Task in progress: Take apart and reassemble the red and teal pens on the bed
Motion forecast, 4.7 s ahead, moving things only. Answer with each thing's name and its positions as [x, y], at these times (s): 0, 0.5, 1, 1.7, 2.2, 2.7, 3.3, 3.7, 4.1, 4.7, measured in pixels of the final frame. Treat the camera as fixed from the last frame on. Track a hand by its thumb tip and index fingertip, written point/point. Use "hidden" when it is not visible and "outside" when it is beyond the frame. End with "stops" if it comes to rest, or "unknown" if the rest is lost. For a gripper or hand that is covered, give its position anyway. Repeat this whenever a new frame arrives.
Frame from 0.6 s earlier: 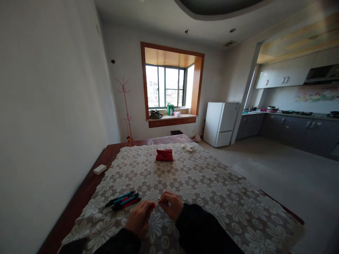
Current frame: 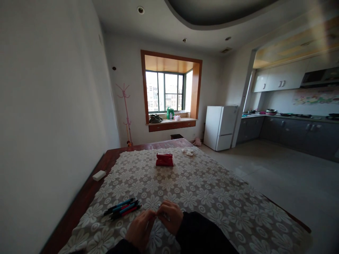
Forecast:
black pen grip section: [164, 210] [164, 210] [164, 210] [164, 210] [164, 206] [168, 198] [164, 200] [162, 202] [161, 204] [160, 206]
left hand: [154, 218]/[157, 220] [153, 217]/[157, 219] [153, 218]/[154, 223] [150, 213]/[151, 221] [149, 213]/[150, 219] stops
right hand: [159, 217]/[157, 218] [160, 216]/[158, 217] [160, 220]/[157, 210] [164, 215]/[161, 209] [165, 210]/[162, 207] [171, 193]/[172, 192] [168, 196]/[170, 194] [166, 199]/[168, 196] [164, 201]/[165, 198] [163, 202]/[164, 200]

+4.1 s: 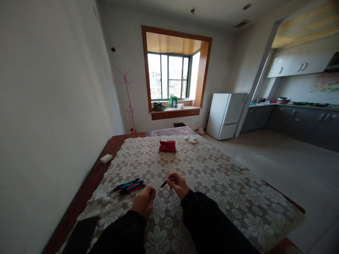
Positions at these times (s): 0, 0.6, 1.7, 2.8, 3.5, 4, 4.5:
black pen grip section: [164, 183] [163, 185] [159, 190] stops
right hand: [167, 181]/[168, 179] [166, 183]/[167, 181] [163, 188]/[164, 190] [163, 190]/[165, 194] [161, 190]/[167, 197] [162, 191]/[163, 194] [161, 192]/[161, 194]

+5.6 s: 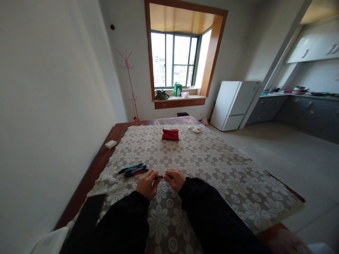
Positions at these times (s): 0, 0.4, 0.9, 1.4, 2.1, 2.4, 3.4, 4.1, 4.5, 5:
right hand: [164, 177]/[167, 181] [165, 175]/[168, 180] [166, 173]/[165, 173] [166, 174]/[167, 177] [167, 171]/[170, 177] [167, 171]/[170, 179] [167, 175]/[167, 176] [166, 174]/[165, 175] [168, 176]/[168, 178] [166, 177]/[164, 177]

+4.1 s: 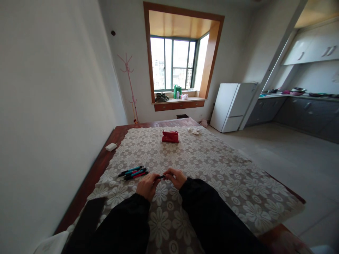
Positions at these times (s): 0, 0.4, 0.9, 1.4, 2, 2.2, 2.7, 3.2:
left hand: [159, 180]/[159, 178] [159, 181]/[160, 180] [160, 182]/[161, 176] [158, 179]/[160, 181] [160, 181]/[161, 181] [159, 180]/[161, 180] [159, 180]/[160, 182] [138, 187]/[140, 181]

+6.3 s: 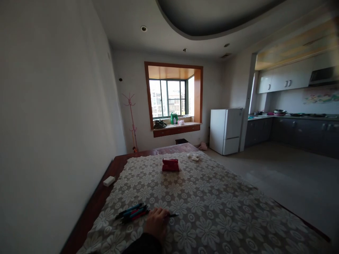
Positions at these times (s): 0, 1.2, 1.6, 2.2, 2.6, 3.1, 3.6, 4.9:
red pen: [166, 216] [165, 218] [166, 218] [164, 212] [162, 210] [166, 203] [181, 196] [189, 192]
black pen grip section: [173, 215] [172, 216] [173, 216] [170, 207] [167, 205] [173, 198] [185, 188] hidden
teal pen: [130, 210] [130, 210] [130, 210] [130, 210] [130, 210] [130, 210] [130, 210] [158, 204]
left hand: [165, 218]/[170, 217] [167, 220]/[170, 218] [167, 220]/[169, 217] [164, 212]/[166, 210] [163, 210]/[165, 210] [163, 212]/[155, 197] [158, 218]/[163, 208] [150, 202]/[147, 200]

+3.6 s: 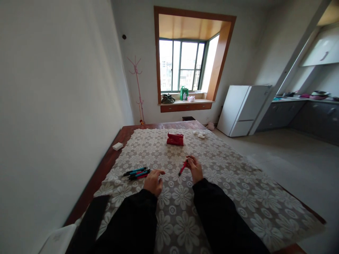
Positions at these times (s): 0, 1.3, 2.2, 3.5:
red pen: [183, 167] [192, 165] stops
teal pen: [137, 171] [161, 170] [168, 169] [176, 177]
left hand: [160, 180]/[165, 173] [153, 167]/[151, 165] [167, 179]/[169, 175] [168, 179]/[167, 180]
right hand: [189, 158]/[186, 156] [180, 166]/[177, 164] [172, 178]/[170, 175] [172, 173]/[178, 181]

